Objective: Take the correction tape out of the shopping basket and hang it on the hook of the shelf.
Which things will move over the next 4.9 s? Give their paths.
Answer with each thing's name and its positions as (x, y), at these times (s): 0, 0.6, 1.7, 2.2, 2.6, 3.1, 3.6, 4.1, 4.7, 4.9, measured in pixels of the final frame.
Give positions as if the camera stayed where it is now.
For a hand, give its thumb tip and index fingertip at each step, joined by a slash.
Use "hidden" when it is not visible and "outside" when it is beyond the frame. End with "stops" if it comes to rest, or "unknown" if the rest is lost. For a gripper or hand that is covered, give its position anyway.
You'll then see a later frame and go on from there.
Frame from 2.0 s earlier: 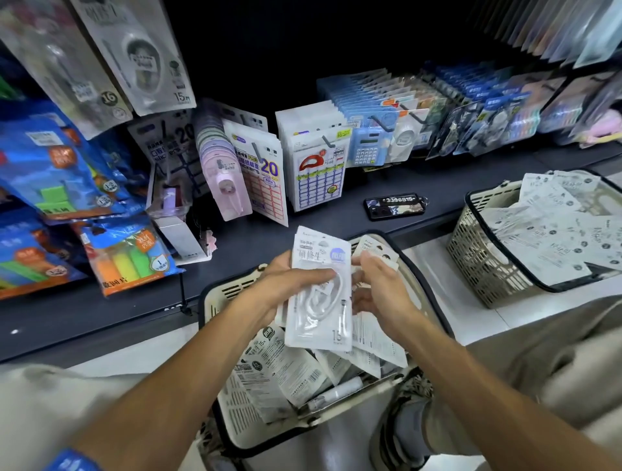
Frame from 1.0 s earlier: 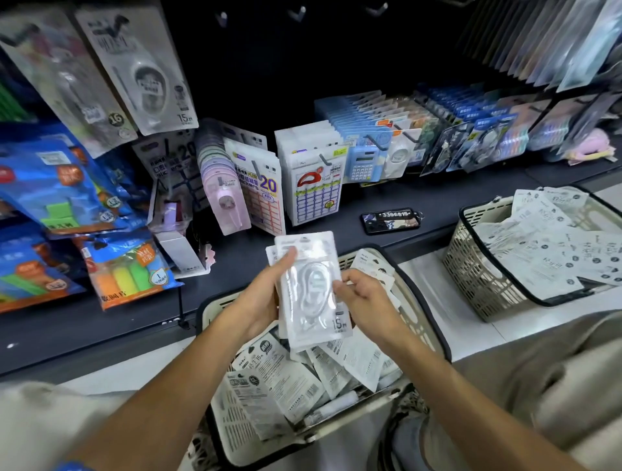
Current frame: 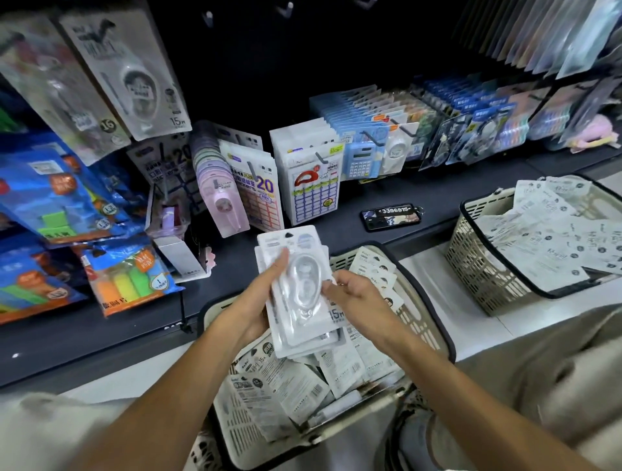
stack of white correction tape packs: (294, 303) (315, 294) (223, 213) outside outside outside (32, 179) outside (6, 135) (12, 144)
white correction tape pack: hidden (324, 282) (325, 250) (132, 112) (115, 106) (43, 37) hidden hidden hidden hidden
white correction tape pack: hidden hidden hidden hidden hidden hidden outside (70, 78) outside outside
left hand: (299, 259)/(309, 270) (344, 290)/(316, 258) (243, 214)/(210, 182) outside outside (19, 134)/(33, 101) (35, 127)/(50, 112) outside (9, 99)/(9, 87) outside/(14, 86)
right hand: (323, 282)/(322, 286) (328, 263)/(331, 244) (339, 267)/(331, 264) (175, 141)/(157, 139) (154, 138)/(152, 133) (18, 141)/(37, 116) (71, 93)/(72, 96) (159, 118)/(144, 118) (29, 147)/(49, 141) (110, 113)/(103, 128)

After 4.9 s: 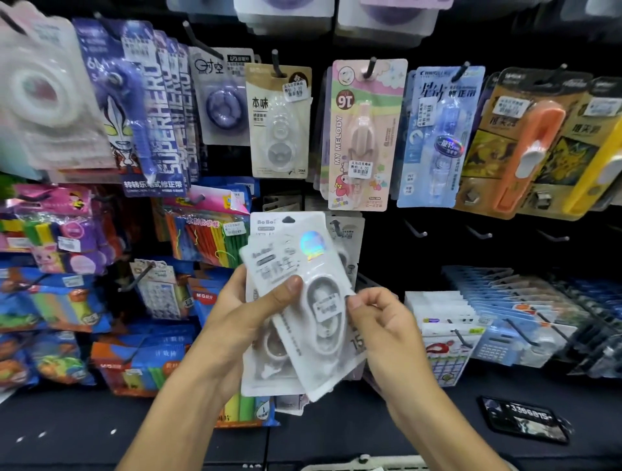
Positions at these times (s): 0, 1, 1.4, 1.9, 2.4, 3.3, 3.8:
stack of white correction tape packs: (282, 311) (292, 299) (299, 315) (280, 288) (247, 271) (277, 278) (342, 289)
white correction tape pack: hidden hidden hidden (300, 299) (345, 293) (339, 266) hidden
left hand: (304, 292)/(290, 264) (299, 284)/(284, 261) (301, 276)/(297, 267) (280, 267)/(279, 257) (238, 253)/(241, 240) (280, 259)/(284, 250) (308, 267)/(287, 227)
right hand: (345, 297)/(343, 312) (316, 306)/(331, 275) (331, 304)/(327, 285) (324, 320)/(325, 312) (364, 312)/(357, 298) (336, 300)/(354, 286) (338, 284)/(347, 251)

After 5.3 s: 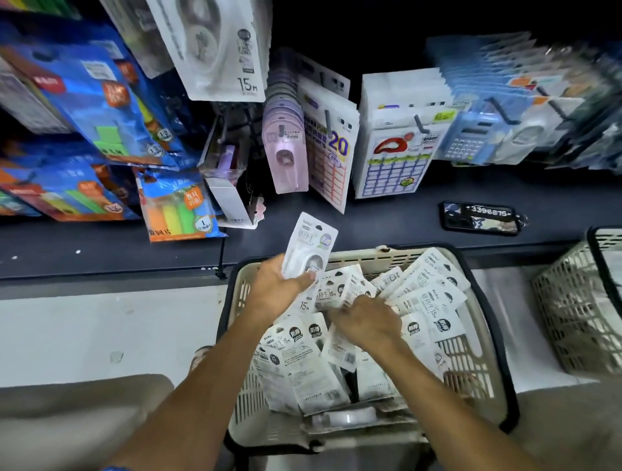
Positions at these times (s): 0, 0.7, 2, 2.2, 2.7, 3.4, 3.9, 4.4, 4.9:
second stack of white correction tape packs: (306, 264) (359, 313) (343, 310) (354, 318) (339, 315) (336, 316) (341, 305) (337, 261) (137, 30)
white correction tape pack: hidden hidden hidden hidden hidden hidden (424, 307) (390, 271) (361, 51)
left hand: (316, 273)/(311, 265) (372, 316)/(362, 297) (363, 322)/(354, 297) (373, 318)/(359, 299) (357, 305)/(329, 278) (362, 324)/(347, 299) (358, 312)/(343, 285) (363, 277)/(357, 236) (151, 53)/outside
right hand: (332, 303)/(352, 318) (385, 309)/(387, 323) (393, 313)/(411, 308) (371, 310)/(373, 298) (385, 342)/(392, 346) (381, 310)/(379, 290) (416, 320)/(422, 329) (381, 265)/(397, 230) (402, 2)/outside

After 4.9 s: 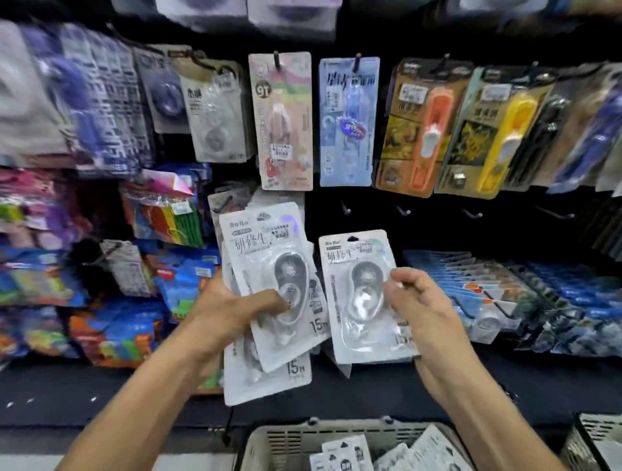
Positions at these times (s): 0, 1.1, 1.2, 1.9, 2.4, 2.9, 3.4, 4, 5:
second stack of white correction tape packs: (272, 296) (310, 286) (314, 285) (275, 270) (292, 283) (270, 258) (303, 259) (278, 257) (277, 244)
white correction tape pack: (365, 296) (337, 207) (337, 207) hidden hidden hidden hidden hidden hidden
white correction tape pack: hidden hidden hidden (355, 248) (335, 210) hidden hidden hidden hidden
white correction tape pack: hidden hidden hidden hidden (302, 276) (358, 257) (356, 212) hidden hidden
white correction tape pack: hidden hidden hidden hidden hidden hidden (314, 255) (340, 226) (340, 226)
left hand: (282, 313)/(282, 273) (324, 284)/(317, 257) (328, 279)/(319, 256) (286, 266)/(281, 242) (317, 280)/(310, 253) (274, 262)/(263, 227) (310, 257)/(294, 235) (269, 236)/(270, 226) (301, 274)/(288, 226)
right hand: (384, 282)/(383, 279) (354, 252)/(353, 251) (353, 250)/(352, 246) (364, 268)/(364, 239) (326, 272)/(326, 274) (381, 263)/(382, 260) (322, 286)/(322, 276) (354, 271)/(372, 242) (381, 272)/(379, 249)

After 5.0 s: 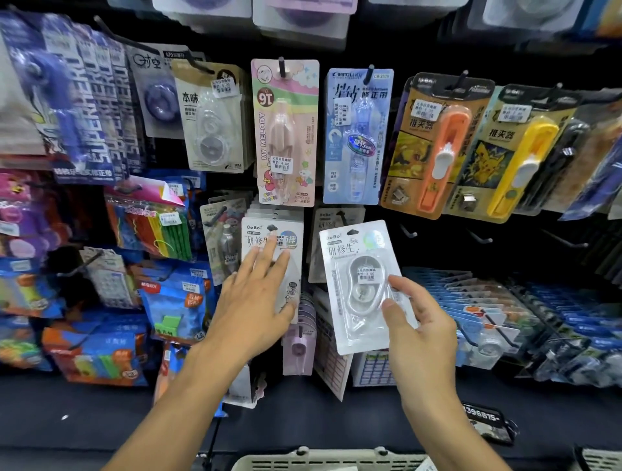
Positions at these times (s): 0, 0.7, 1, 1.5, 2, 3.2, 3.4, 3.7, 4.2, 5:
second stack of white correction tape packs: (272, 262) (271, 244) stops
white correction tape pack: (365, 286) (337, 242) stops
third stack of white correction tape packs: hidden outside outside outside outside outside outside outside outside (302, 334)
left hand: (296, 296)/(285, 243) outside/(289, 451) outside outside outside outside/(271, 463) outside/(278, 466) outside/(263, 464) outside/(226, 453) (339, 341)/(318, 303)
right hand: (385, 301)/(384, 277) outside outside outside outside outside/(321, 467) outside outside outside (388, 312)/(379, 303)

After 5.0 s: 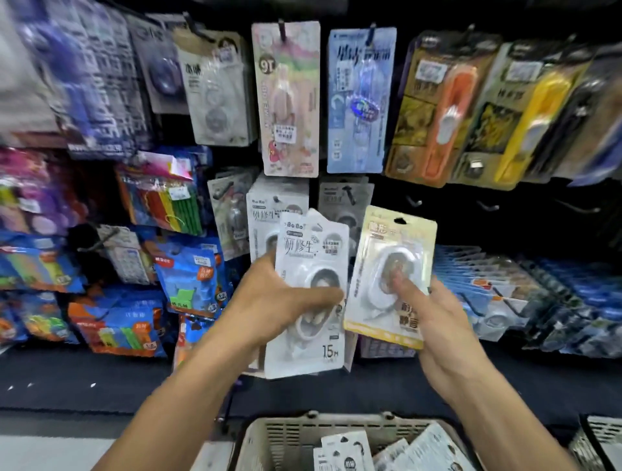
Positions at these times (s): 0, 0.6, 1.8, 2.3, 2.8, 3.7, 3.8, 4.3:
third stack of white correction tape packs: (307, 294) (281, 266) (308, 281) (285, 274) (280, 261) (264, 248) (261, 245) (301, 251)
yellow correction tape pack: (391, 277) (348, 228) (403, 209) stops
white correction tape pack: hidden hidden hidden (363, 249) (337, 186) (337, 186) (337, 186) hidden
white correction tape pack: hidden hidden hidden hidden hidden (359, 250) (361, 254) (351, 203)
left hand: (343, 300)/(323, 269) (303, 263)/(292, 238) (333, 273)/(321, 249) (299, 264)/(285, 237) (298, 252)/(280, 235) (257, 233)/(260, 225) (254, 231)/(258, 222) (296, 239)/(298, 230)
right hand: (391, 275)/(383, 269) (362, 277)/(372, 265) (400, 284)/(406, 265) (386, 262)/(378, 270) (343, 274)/(351, 259) (397, 247)/(393, 255) (399, 252)/(395, 250) (317, 273)/(335, 247)

